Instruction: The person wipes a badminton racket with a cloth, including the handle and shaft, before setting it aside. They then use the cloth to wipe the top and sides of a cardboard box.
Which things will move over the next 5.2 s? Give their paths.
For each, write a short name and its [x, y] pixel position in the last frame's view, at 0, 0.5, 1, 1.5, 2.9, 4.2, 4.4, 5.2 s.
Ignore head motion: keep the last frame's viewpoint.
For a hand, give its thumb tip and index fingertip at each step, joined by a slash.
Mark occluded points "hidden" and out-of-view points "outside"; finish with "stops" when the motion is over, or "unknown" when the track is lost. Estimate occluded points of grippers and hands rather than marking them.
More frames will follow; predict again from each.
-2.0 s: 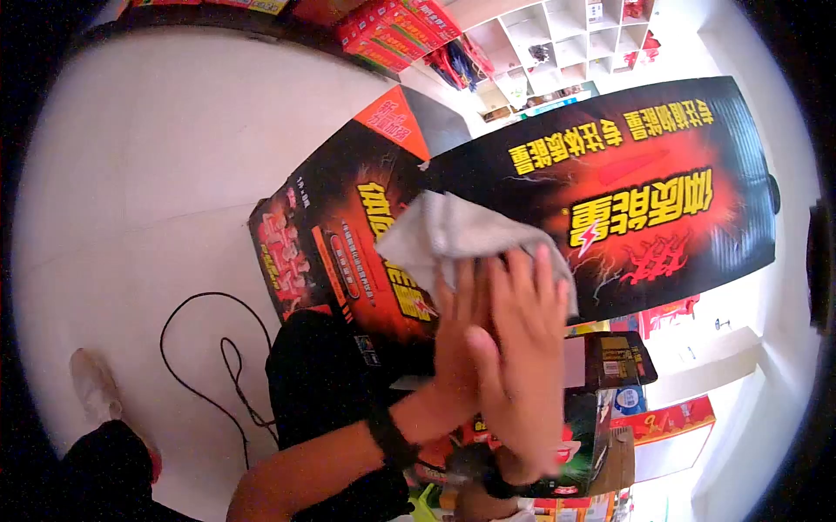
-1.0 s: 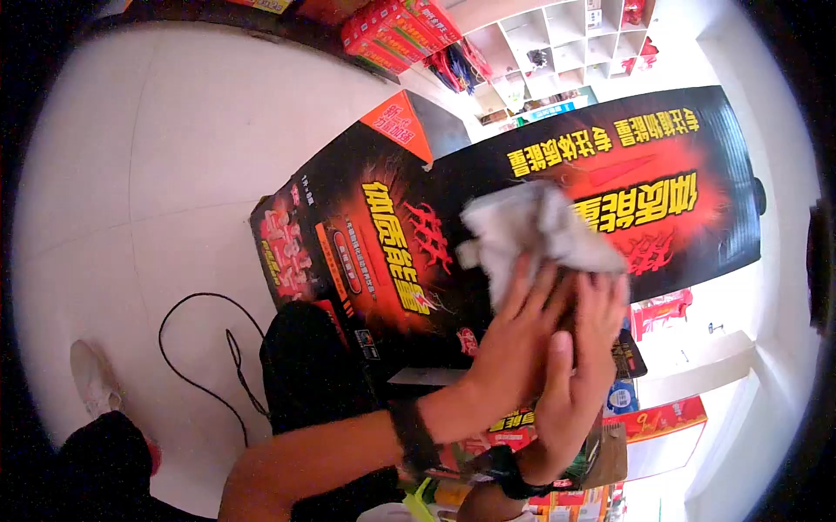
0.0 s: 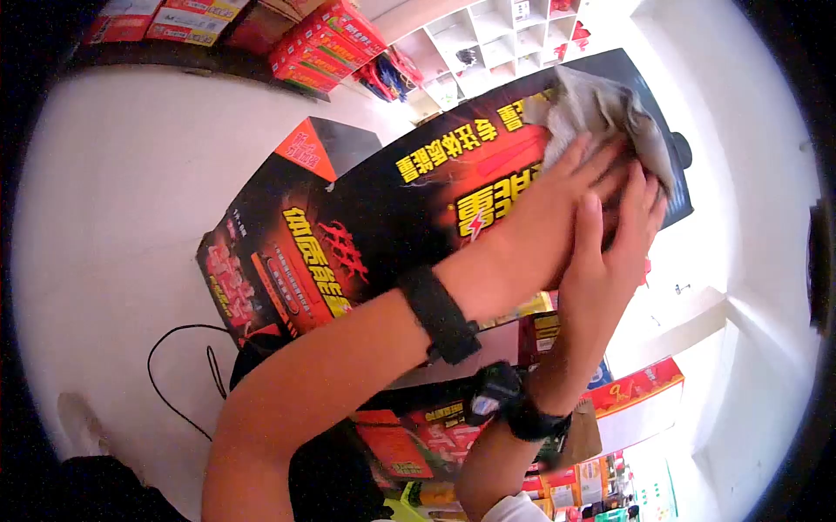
light grey cloth: [607, 124] [535, 164] [542, 76] [674, 135] [448, 251] [368, 324] [362, 293] [279, 161]
left hand: [604, 236]/[643, 184] [574, 273]/[592, 208] [579, 172]/[594, 117] [650, 241]/[688, 203] [493, 340]/[500, 282] [394, 391]/[396, 356] [372, 361]/[382, 332] [296, 236]/[309, 199]
right hand: [585, 199]/[637, 168] [553, 262]/[587, 205] [528, 138]/[554, 90] [647, 194]/[676, 172] [450, 343]/[484, 287] [354, 392]/[376, 347] [332, 370]/[374, 327] [254, 213]/[290, 167]

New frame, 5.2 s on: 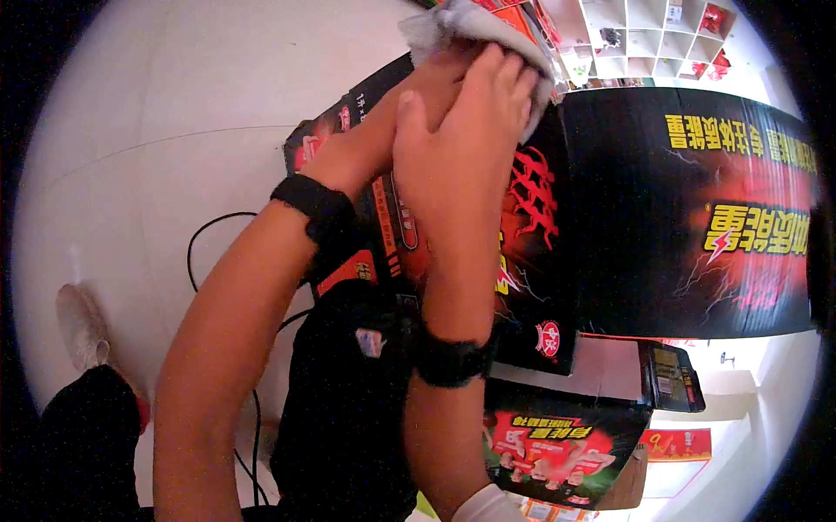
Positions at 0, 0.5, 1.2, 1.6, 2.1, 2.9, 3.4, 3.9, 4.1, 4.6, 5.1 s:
light grey cloth: [478, 37] [393, 106] [482, 335] [514, 164] [486, 62] [409, 303] [435, 267] [511, 315] [505, 307] [354, 234] [223, 228]
left hand: [458, 149]/[495, 107] [462, 172]/[480, 114] [499, 412]/[517, 370] [479, 268]/[514, 242] [490, 155]/[519, 134] [349, 367]/[361, 349] [362, 331]/[378, 314] [437, 345]/[463, 332] [437, 337]/[464, 331] [317, 230]/[334, 242] [244, 229]/[222, 214]
right hand: [418, 91]/[503, 48] [376, 150]/[413, 96] [463, 418]/[529, 367] [447, 284]/[537, 243] [426, 155]/[512, 88] [384, 356]/[437, 339] [412, 332]/[477, 333] [470, 365]/[519, 372] [458, 370]/[505, 376] [289, 260]/[336, 258] [224, 238]/[231, 221]

